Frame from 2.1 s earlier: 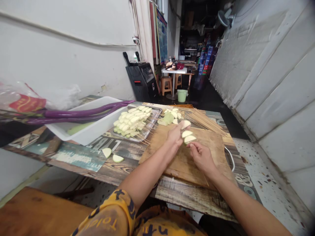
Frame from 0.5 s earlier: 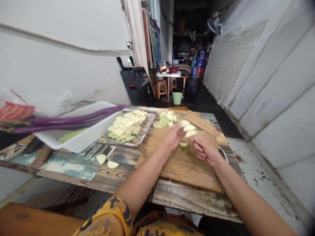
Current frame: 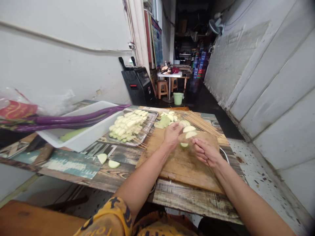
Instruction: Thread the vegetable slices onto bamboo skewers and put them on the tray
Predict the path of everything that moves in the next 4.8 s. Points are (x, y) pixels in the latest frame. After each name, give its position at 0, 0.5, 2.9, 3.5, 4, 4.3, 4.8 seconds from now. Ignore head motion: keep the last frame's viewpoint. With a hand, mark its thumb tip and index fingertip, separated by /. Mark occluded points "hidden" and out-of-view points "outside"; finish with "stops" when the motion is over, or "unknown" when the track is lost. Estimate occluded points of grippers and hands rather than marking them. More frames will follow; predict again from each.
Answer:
bamboo skewer with eggplant slices: (190, 132) (190, 134) hidden (204, 132) (202, 131) stops
left hand: (184, 124)/(184, 123) (176, 122)/(175, 118) (235, 125)/(230, 124) (172, 118)/(176, 117) (171, 118)/(173, 114) (171, 120)/(173, 118) (172, 116)/(172, 118)
right hand: (194, 139)/(193, 143) (195, 142)/(195, 144) (194, 140)/(192, 141) (203, 137)/(200, 138) (202, 136)/(199, 138) stops

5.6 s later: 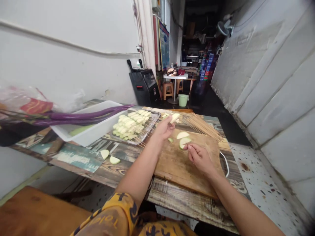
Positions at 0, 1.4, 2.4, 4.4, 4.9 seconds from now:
bamboo skewer with eggplant slices: (185, 139) (184, 138) (186, 139) (201, 133) (199, 132)
pale half-moon eggplant slice: (175, 117) (175, 118) (181, 123) (202, 125) (200, 126)
left hand: (173, 115)/(174, 115) (174, 117)/(173, 117) (180, 119)/(181, 121) unknown
right hand: (188, 146)/(184, 149) (188, 145)/(184, 148) (188, 147)/(186, 150) (201, 139)/(196, 141) (200, 139)/(195, 141)

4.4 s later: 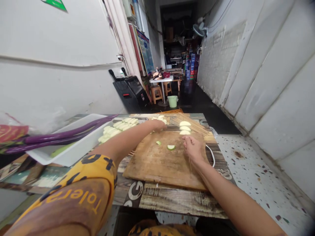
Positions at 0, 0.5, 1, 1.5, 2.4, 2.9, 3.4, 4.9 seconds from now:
bamboo skewer with eggplant slices: (185, 130) (183, 131) (170, 137) stops
pale half-moon eggplant slice: (185, 123) (183, 124) (166, 129) stops
right hand: (185, 137)/(182, 139) (185, 137)/(181, 140) (174, 145)/(172, 148) stops

